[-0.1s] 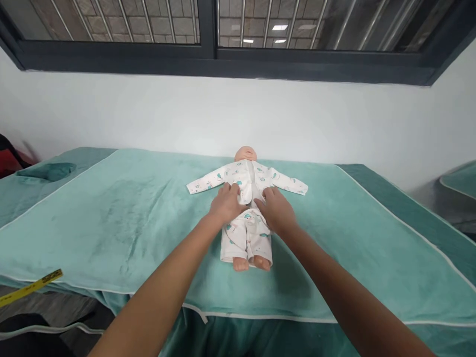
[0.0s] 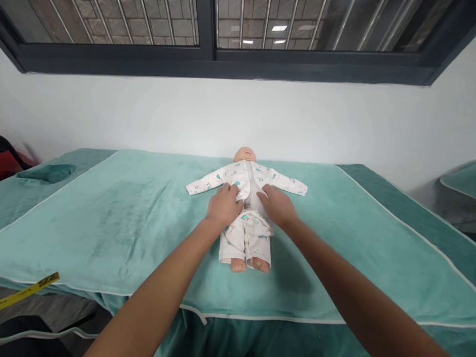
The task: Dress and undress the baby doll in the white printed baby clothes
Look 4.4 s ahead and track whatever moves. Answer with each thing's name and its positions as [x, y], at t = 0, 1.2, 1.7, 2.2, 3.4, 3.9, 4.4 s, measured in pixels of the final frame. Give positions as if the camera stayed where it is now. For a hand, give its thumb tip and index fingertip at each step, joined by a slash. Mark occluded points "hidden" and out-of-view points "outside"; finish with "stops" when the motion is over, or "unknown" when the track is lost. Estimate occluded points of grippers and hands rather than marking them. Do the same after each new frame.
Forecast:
white printed baby pants: [245, 237] [246, 238] [246, 224] [247, 219] [248, 216] stops
left hand: [240, 202]/[239, 197] [227, 219]/[228, 219] [229, 193]/[227, 196] [229, 177]/[227, 181] [229, 174]/[234, 166] [230, 174]/[233, 172] unknown
right hand: [262, 194]/[265, 198] [267, 232]/[271, 233] [265, 200]/[267, 202] [263, 174]/[267, 178] [260, 169]/[262, 170] [260, 169]/[262, 171] [266, 181]/[268, 187]

